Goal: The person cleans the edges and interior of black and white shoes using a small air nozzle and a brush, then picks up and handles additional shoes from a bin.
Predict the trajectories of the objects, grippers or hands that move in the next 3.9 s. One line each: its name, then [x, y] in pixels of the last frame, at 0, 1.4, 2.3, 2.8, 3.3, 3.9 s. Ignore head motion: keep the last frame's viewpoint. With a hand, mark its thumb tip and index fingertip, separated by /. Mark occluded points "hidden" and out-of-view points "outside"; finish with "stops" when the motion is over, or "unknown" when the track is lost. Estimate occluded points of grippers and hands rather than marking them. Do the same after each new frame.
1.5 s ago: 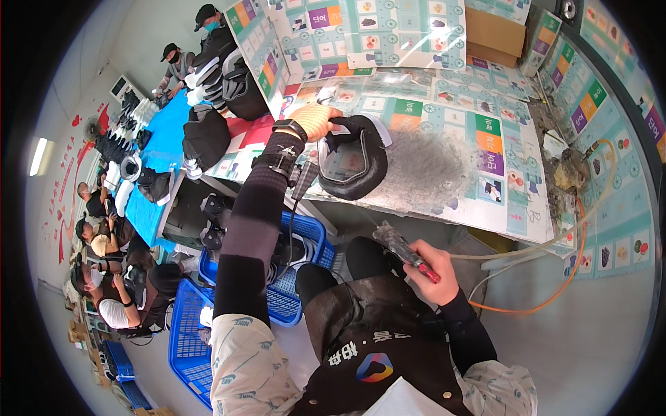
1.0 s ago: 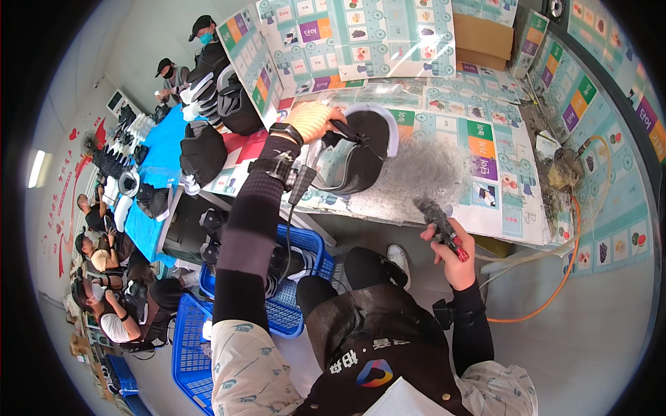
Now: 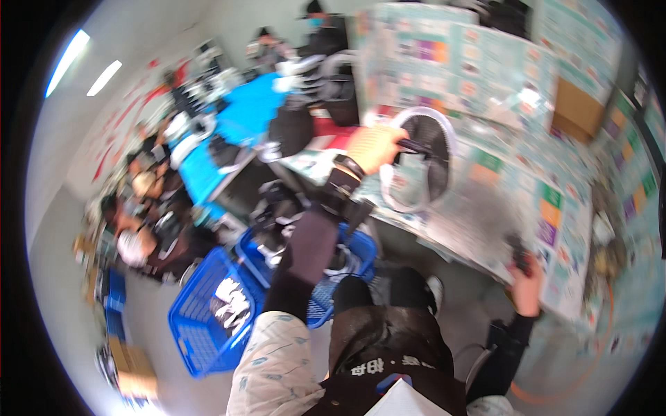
black and white shoe upper: [418, 158] [194, 186] [183, 188] stops
red-handled air spray nozzle: [518, 255] [532, 234] stops
left hand: [395, 144]/[397, 138] [185, 178]/[199, 184] [241, 209]/[230, 203] [297, 306]/[301, 302] [301, 317]/[302, 307] [308, 342]/[288, 305]
right hand: [514, 266]/[521, 251] [444, 265]/[442, 253] [389, 250]/[383, 245] [299, 305]/[287, 302] [277, 315]/[263, 309] [312, 331]/[292, 332]

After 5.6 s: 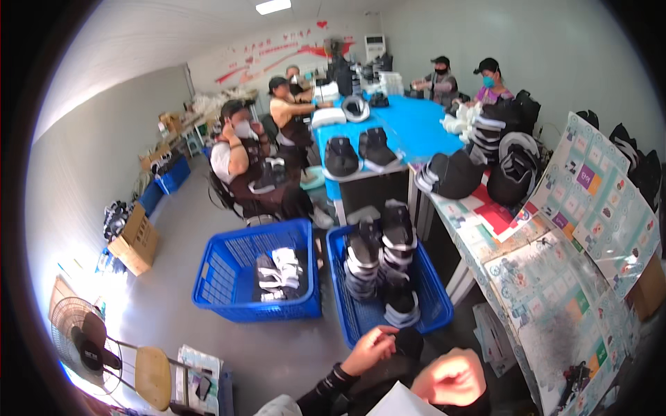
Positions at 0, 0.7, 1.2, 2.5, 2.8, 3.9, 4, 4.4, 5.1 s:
left hand: [392, 335]/[397, 331] [399, 360]/[397, 353] [404, 350]/[401, 335] [418, 348]/[397, 326] stops
right hand: [427, 392]/[413, 388] [436, 365]/[465, 345] [444, 369]/[479, 348] [431, 365]/[463, 342] stops

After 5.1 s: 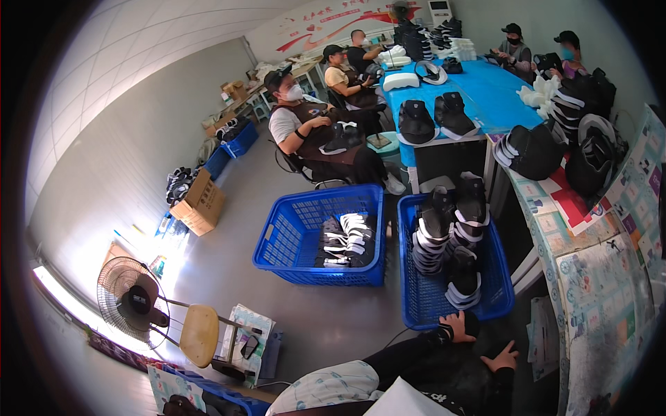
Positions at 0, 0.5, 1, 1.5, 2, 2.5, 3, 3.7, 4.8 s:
left hand: [474, 337]/[459, 307] [474, 337]/[459, 307] [469, 334]/[458, 308] [479, 338]/[486, 315] [462, 327]/[461, 328] [427, 268]/[467, 245] [423, 281]/[430, 256] [433, 286]/[434, 271] [461, 354]/[471, 335]
right hand: [483, 359]/[518, 339] [483, 358]/[517, 338] [491, 350]/[507, 337] [486, 347]/[487, 328] [487, 348]/[503, 318] [451, 317]/[464, 317] [447, 329]/[475, 303] [475, 324]/[491, 290] [440, 343]/[432, 332]

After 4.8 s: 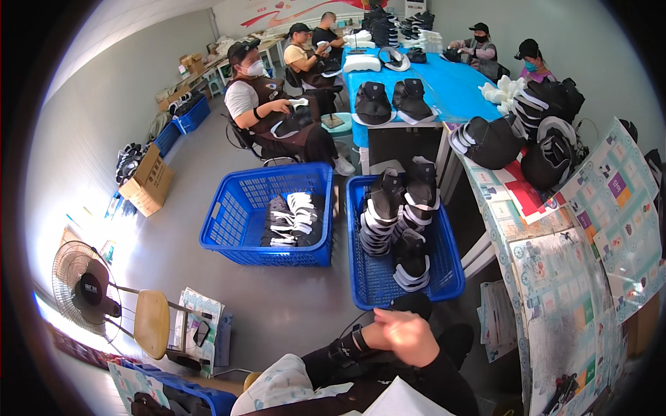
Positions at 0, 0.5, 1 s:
left hand: [420, 335]/[429, 316] [369, 256]/[381, 249] outside
right hand: [401, 323]/[393, 311] [509, 310]/[521, 279] unknown

